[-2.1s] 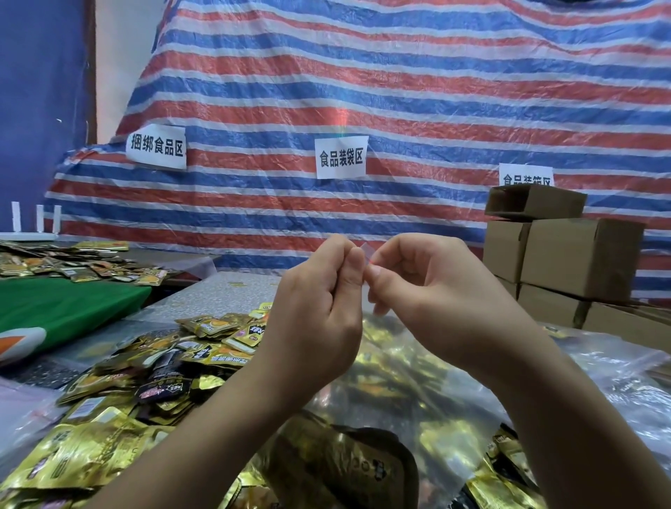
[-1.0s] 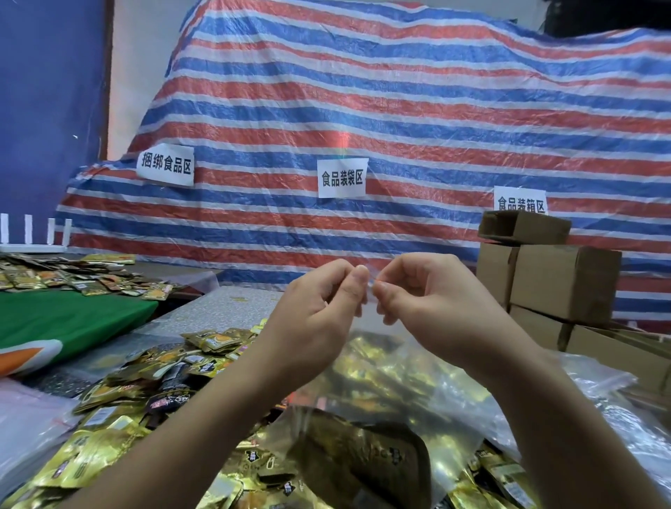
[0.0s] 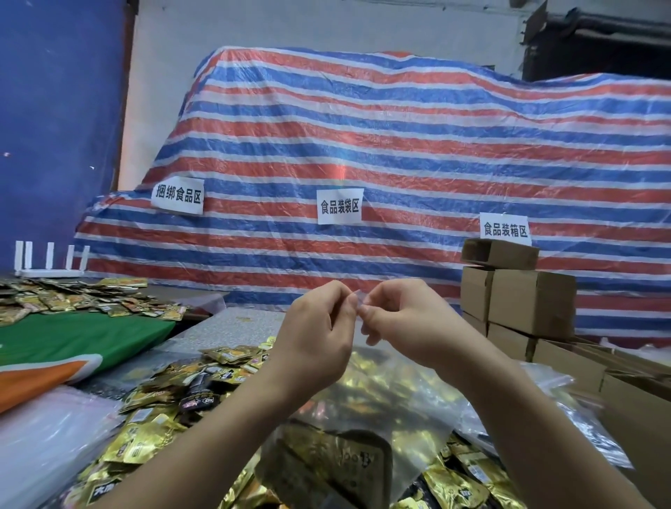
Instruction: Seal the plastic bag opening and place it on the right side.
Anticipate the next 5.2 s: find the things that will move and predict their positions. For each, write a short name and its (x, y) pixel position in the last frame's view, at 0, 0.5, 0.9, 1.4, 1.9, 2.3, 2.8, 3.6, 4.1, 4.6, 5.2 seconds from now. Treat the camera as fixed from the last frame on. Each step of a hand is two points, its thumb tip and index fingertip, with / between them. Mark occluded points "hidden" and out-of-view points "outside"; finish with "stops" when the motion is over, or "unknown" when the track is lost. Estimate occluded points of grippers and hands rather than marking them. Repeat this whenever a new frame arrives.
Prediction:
clear zip bag filled with gold packets: (351, 415) (347, 428) (328, 419) (310, 402) (300, 406) (330, 412) (346, 417) (364, 443) (469, 330) (505, 372) (506, 385)
left hand: (353, 294)/(357, 318) (344, 301)/(348, 321) (327, 295)/(331, 314) (298, 281)/(304, 296) (283, 278)/(290, 294) (312, 293)/(325, 311) (319, 302)/(330, 323) (361, 317)/(369, 332) (371, 362)/(379, 367) (405, 390)/(412, 393) (408, 399)/(413, 402)
right hand: (352, 300)/(357, 316) (343, 304)/(346, 319) (356, 322)/(361, 340) (382, 346)/(392, 364) (389, 353)/(397, 371) (390, 344)/(391, 344) (385, 347)/(393, 366) (360, 430)/(363, 432) (465, 330)/(458, 340) (514, 382)/(517, 398) (479, 367)/(486, 337)

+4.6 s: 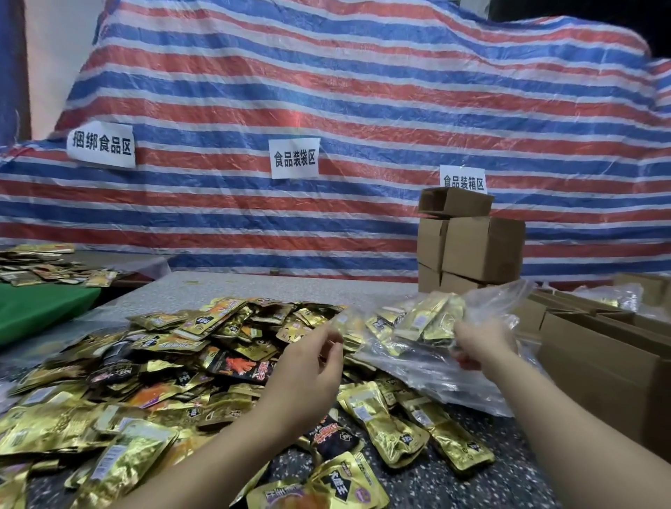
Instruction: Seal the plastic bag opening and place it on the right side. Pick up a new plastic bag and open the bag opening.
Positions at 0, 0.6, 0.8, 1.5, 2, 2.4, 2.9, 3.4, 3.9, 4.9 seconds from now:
clear zip bag filled with gold packets: (451, 318) (450, 331) (459, 335) (426, 429) (422, 422) stops
left hand: (342, 343)/(349, 346) (343, 353)/(350, 356) (345, 359)/(354, 362) (351, 380)/(360, 385) (309, 364)/(288, 410) (248, 357)/(254, 371) (84, 329)/(77, 358) outside outside (188, 341)/(210, 336)
right hand: (459, 327)/(462, 342) (426, 315)/(435, 284) (414, 332)/(428, 334) (402, 374)/(400, 369) (372, 347)/(380, 369) (319, 338)/(319, 360) (294, 341)/(297, 362) (255, 346)/(260, 369) (259, 349)/(266, 377) (267, 330)/(255, 398)

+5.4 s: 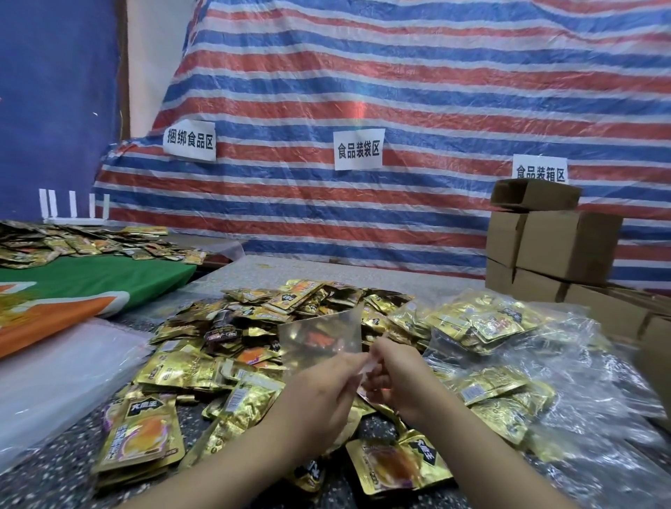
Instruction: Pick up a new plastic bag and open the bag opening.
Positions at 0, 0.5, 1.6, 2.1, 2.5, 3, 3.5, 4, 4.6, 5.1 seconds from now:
clear zip bag with red seal line: (323, 344) (355, 357) (378, 372) (378, 363) (367, 358) (371, 366) (377, 358) (369, 350) (348, 294) (332, 318)
left hand: (363, 374)/(375, 348) (363, 360)/(350, 373) (379, 375)/(370, 385) (353, 346)/(351, 367) (336, 332)/(328, 357) (353, 349)/(339, 363) (395, 421)/(396, 357) (332, 350)/(325, 359) (297, 299)/(299, 302) (303, 325)/(296, 333)
right hand: (369, 357)/(367, 364) (358, 364)/(353, 382) (371, 372)/(368, 385) (387, 360)/(386, 378) (393, 364)/(406, 384) (396, 323)/(418, 291) (408, 320)/(400, 316) (408, 307)/(402, 323) (433, 299)/(420, 321) (408, 325)/(396, 318)

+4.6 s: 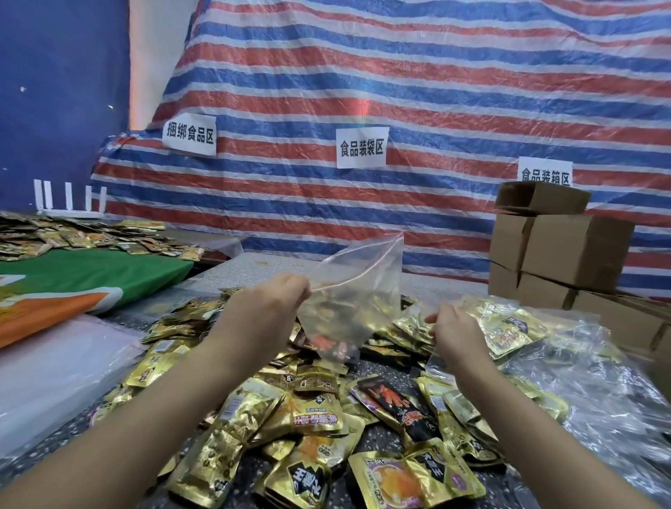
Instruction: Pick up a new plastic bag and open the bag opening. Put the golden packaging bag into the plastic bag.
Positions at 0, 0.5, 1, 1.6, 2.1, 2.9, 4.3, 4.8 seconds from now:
clear zip bag with red seal line: (353, 297) (336, 321) (335, 333) (330, 329) (331, 331) (336, 335) (329, 337) (324, 341)
golden snack packet: hidden hidden hidden hidden (333, 292) (361, 280) (332, 295) (328, 309)
left hand: (299, 300)/(301, 304) (305, 328)/(297, 336) (299, 339)/(290, 347) (305, 347)/(293, 354) (302, 346)/(289, 355) (305, 342)/(293, 350) (299, 328)/(297, 334) (289, 325)/(292, 324)
right hand: (442, 304)/(427, 326) (413, 330)/(400, 322) (366, 291)/(370, 281) (327, 295)/(336, 271) (336, 295)/(337, 292) (349, 281)/(355, 286) (327, 298)/(318, 287) (318, 313)/(307, 305)

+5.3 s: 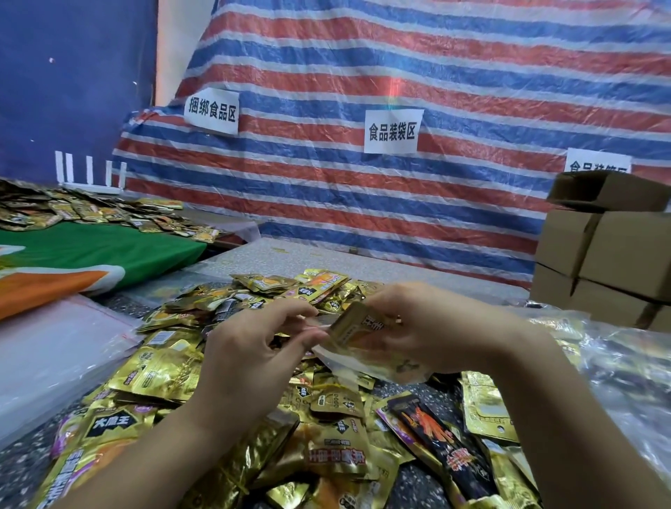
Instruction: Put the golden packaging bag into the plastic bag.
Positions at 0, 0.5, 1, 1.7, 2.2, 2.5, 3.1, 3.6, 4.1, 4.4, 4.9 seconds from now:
clear zip bag with red seal line: (367, 359) (396, 388) (384, 359) (357, 318) (350, 324) (353, 327) (338, 341) (345, 328) (339, 350) (343, 350) (342, 356)
golden snack packet: (377, 341) (384, 385) (371, 367) (336, 389) (322, 390) (304, 386) hidden hidden (322, 390) stops
golden snack packet: (243, 462) (243, 462) (243, 462) (243, 462) (243, 462) (243, 462) (222, 477) (244, 437) (408, 215) (415, 226) (384, 281)
left hand: (334, 337)/(322, 312) (342, 331)/(360, 331) (347, 282)/(364, 287) (325, 208)/(334, 229) (297, 243)/(308, 265) (296, 250)/(307, 274) (296, 255)/(307, 277) (295, 258)/(305, 276) (310, 266)/(318, 286) (311, 266)/(320, 282) (316, 271)/(325, 290)
right hand: (355, 338)/(340, 331) (349, 352)/(369, 365) (347, 293)/(367, 328) (398, 254)/(411, 270) (317, 355)/(305, 360) (285, 406)/(260, 381) (248, 467)/(208, 429) (272, 426)/(270, 414) (398, 220)/(393, 203) (405, 233)/(405, 207) (376, 299)/(361, 263)

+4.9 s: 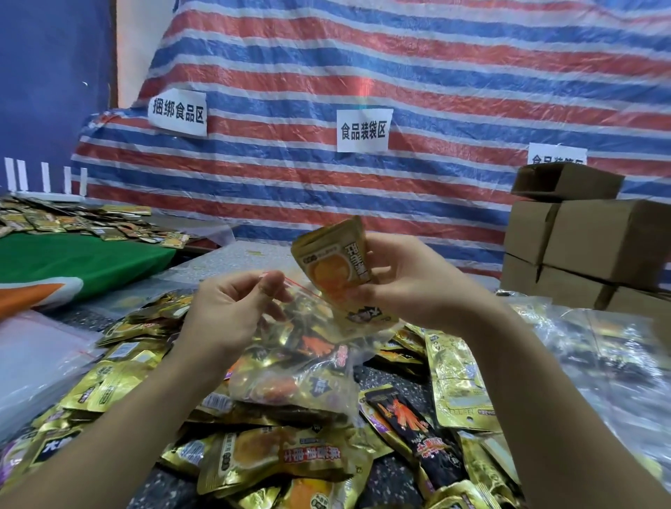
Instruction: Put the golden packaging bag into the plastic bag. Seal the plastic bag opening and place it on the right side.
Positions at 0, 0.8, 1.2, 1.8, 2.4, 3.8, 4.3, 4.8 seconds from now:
clear zip bag with red seal line: (309, 357) (305, 363) (312, 366) (317, 368) (351, 328) (444, 381) (433, 361) (447, 328)
golden snack packet: (294, 390) (293, 391) (298, 393) (302, 392) (340, 388) outside (382, 451) (420, 407)
golden snack packet: (344, 278) (339, 306) (354, 315) (340, 338) (369, 354) outside (532, 432) (565, 326)
left hand: (279, 272)/(291, 291) (282, 280)/(300, 282) (298, 292)/(316, 290) (298, 294)/(318, 294) (307, 216)/(331, 240) (433, 184)/(431, 216) (448, 179)/(460, 199) (451, 172)/(454, 192)
right hand: (341, 297)/(326, 261) (343, 318)/(325, 309) (355, 321)/(351, 325) (352, 342)/(364, 346) (403, 283)/(367, 285) (458, 202)/(469, 230) (441, 197)/(440, 215) (443, 197)/(436, 210)

